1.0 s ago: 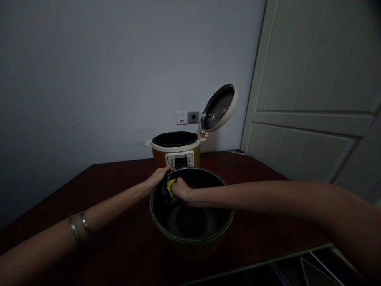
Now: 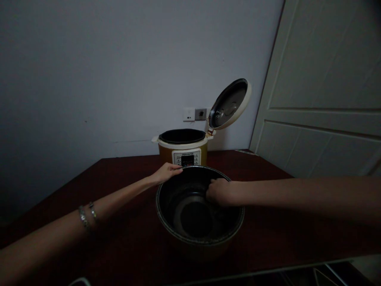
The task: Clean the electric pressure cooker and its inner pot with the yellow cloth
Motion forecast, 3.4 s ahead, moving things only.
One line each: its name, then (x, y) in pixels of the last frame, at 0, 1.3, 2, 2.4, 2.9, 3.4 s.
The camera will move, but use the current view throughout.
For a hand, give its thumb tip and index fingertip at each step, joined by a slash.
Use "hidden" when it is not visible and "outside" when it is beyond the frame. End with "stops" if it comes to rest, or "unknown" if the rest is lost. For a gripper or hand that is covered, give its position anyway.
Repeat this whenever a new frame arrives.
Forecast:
yellow and gray cloth: hidden (200, 205) (176, 210) (214, 221) (199, 195) (199, 191)
left hand: (184, 172)/(186, 173) (183, 167)/(179, 176) (183, 168)/(181, 176) (182, 167)/(178, 177) (184, 159)/(177, 167) (193, 187)/(198, 185)
right hand: (216, 206)/(213, 205) (200, 203)/(193, 206) (183, 213)/(180, 216) (219, 215)/(215, 217) (206, 187)/(201, 177) (207, 189)/(208, 180)

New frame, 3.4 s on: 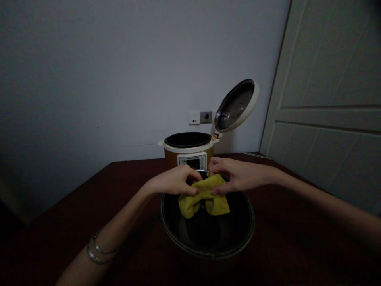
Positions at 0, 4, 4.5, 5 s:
yellow and gray cloth: (204, 197) hidden hidden (193, 182)
left hand: (198, 193)/(204, 191) (192, 173)/(188, 177) (191, 174)/(186, 177) unknown

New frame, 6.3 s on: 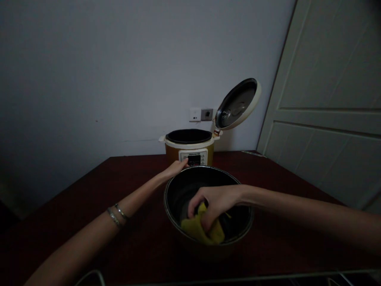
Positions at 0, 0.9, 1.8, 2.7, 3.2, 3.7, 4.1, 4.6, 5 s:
gold inner pot with black lining: (208, 213) (208, 216) (207, 214) (207, 214) (209, 214) (209, 213) (208, 211) (206, 207) (203, 207)
yellow and gray cloth: (203, 226) (194, 171) (181, 196) (196, 163) (202, 172) (211, 185) (220, 200) (255, 191) (285, 183)
left hand: (191, 159)/(192, 171) (191, 157)/(188, 173) (187, 158)/(186, 165) (210, 249)/(190, 241) (210, 251)/(192, 240) (210, 252)/(189, 239) (208, 251)/(188, 238) (253, 268)/(229, 238) (235, 221)/(216, 218)
right hand: (202, 236)/(191, 226) (203, 188)/(201, 187) (178, 185)/(175, 186) (194, 174)/(195, 177) (216, 238)/(216, 234) unknown

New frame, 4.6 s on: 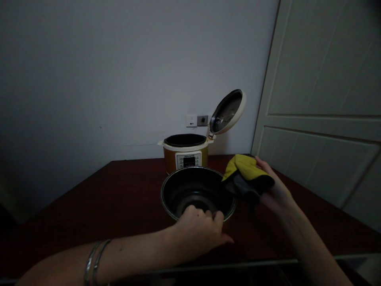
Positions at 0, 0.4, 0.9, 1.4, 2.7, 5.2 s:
gold inner pot with black lining: (198, 203) (195, 201) (195, 198) (204, 202) (203, 203) (203, 212)
yellow and gray cloth: (237, 184) (261, 177) (253, 176) (235, 165) (189, 211) hidden
left hand: (234, 248)/(215, 225) (218, 209)/(204, 207) (207, 163)/(189, 171) (176, 169)/(170, 188) (157, 208)/(163, 223) (159, 210)/(162, 214)

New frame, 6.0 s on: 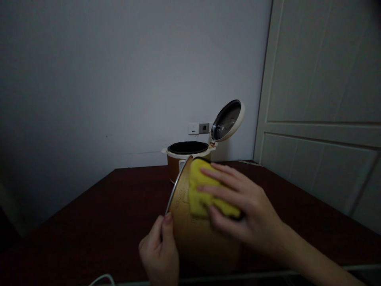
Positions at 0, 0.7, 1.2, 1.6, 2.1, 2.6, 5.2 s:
gold inner pot with black lining: (205, 216) (194, 214) (198, 212) (194, 210) (194, 205) (194, 206) hidden
yellow and gray cloth: (210, 191) (185, 221) (184, 199) (191, 166) (196, 165) (195, 170) (183, 217)
left hand: (169, 216)/(173, 226) (161, 216)/(166, 224) (161, 216)/(164, 221) (161, 215)/(163, 218) (164, 212)/(169, 225) (163, 218)/(171, 233) unknown
right hand: (208, 212)/(197, 197) (187, 237)/(175, 216) (183, 220)/(170, 202) (188, 178)/(180, 169) (193, 175)/(185, 168) (192, 183)/(182, 175) (182, 234)/(172, 210)

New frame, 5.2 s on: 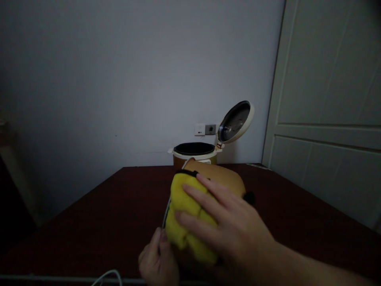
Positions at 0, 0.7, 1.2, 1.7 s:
gold inner pot with black lining: hidden (197, 211) (194, 223) (193, 215)
yellow and gray cloth: (192, 216) (205, 168) hidden hidden
right hand: (191, 233)/(180, 208) (203, 171)/(195, 168) (210, 178)/(204, 181) (216, 198)/(207, 206)

